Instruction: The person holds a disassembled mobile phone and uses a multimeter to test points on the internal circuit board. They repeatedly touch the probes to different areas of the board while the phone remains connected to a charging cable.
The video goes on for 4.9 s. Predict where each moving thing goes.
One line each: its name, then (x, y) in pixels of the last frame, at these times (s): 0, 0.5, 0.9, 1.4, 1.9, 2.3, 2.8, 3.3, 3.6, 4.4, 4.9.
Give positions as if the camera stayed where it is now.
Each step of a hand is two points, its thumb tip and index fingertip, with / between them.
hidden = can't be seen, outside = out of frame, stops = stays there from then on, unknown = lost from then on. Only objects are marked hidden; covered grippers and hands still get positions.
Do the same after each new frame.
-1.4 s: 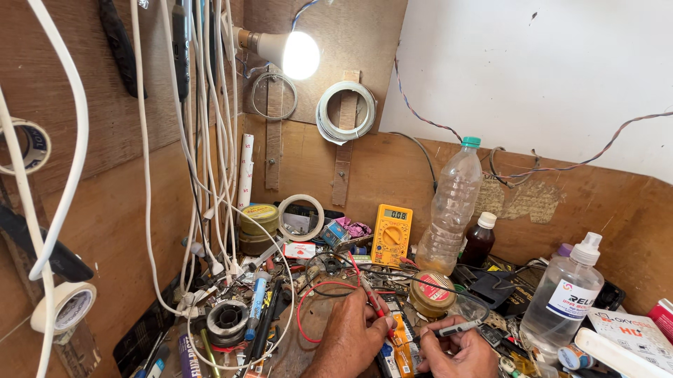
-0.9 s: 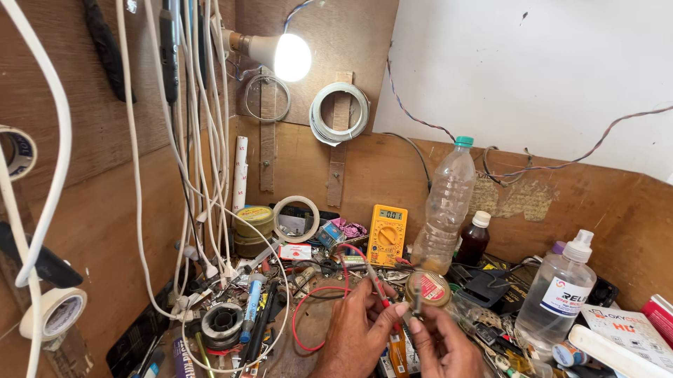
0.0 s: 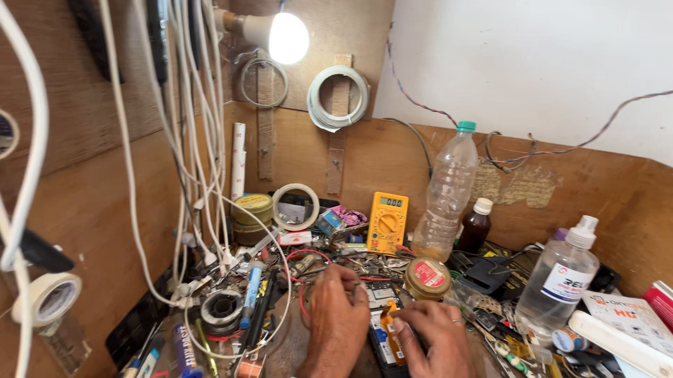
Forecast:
disassembled black phone: (387, 328) (384, 324) (384, 324) (398, 329) (395, 329) (374, 293) (363, 280) (372, 273) (376, 264) (412, 294) (378, 323)
red multimeter probe: (349, 279) (335, 276) stops
left hand: (358, 288)/(349, 277) (367, 305)/(360, 296) (356, 307)/(349, 299) (376, 319)/(368, 317) (401, 323)/(379, 338) (369, 290)/(375, 289) (377, 293)/(363, 271) (383, 289)/(377, 274) (384, 284)/(375, 264) (400, 309)/(409, 308) (371, 336)/(366, 334)
right hand: (398, 324)/(399, 312) (385, 333)/(381, 306) (418, 324)/(423, 315) (417, 325)/(428, 326) (412, 322)/(422, 329) (422, 306)/(423, 319) (389, 319)/(390, 340) (392, 317)/(390, 343) (394, 313)/(392, 339) (424, 329)/(415, 326) (450, 312)/(410, 327)

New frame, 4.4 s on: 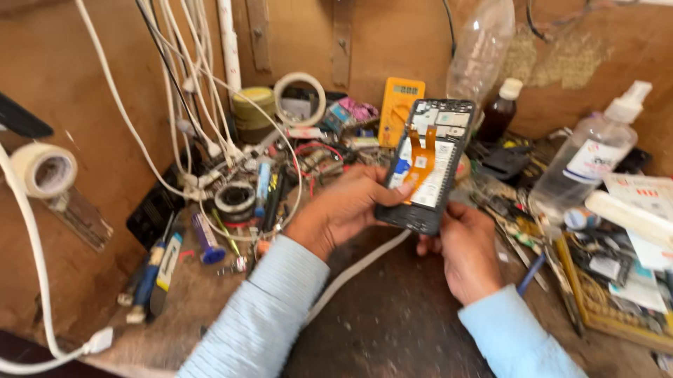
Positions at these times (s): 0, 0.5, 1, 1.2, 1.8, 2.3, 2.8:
disassembled black phone: (426, 165) (389, 197) (382, 207) (396, 208) (399, 225) stops
white charging cable: (355, 269) (317, 272) (280, 291) (265, 298) (218, 322) (224, 325) (221, 333)
left hand: (411, 188)/(421, 187) (381, 214)/(377, 214) (378, 208)/(377, 222) (309, 197)/(307, 179) (200, 141)/(205, 131) (239, 196)/(224, 155) (241, 203)/(236, 200)
right hand: (434, 210)/(426, 208) (463, 188)/(421, 206) (413, 221)/(406, 204) (425, 221)/(423, 200) (423, 227)/(430, 215) (412, 232)/(430, 219) (414, 237)/(429, 228)

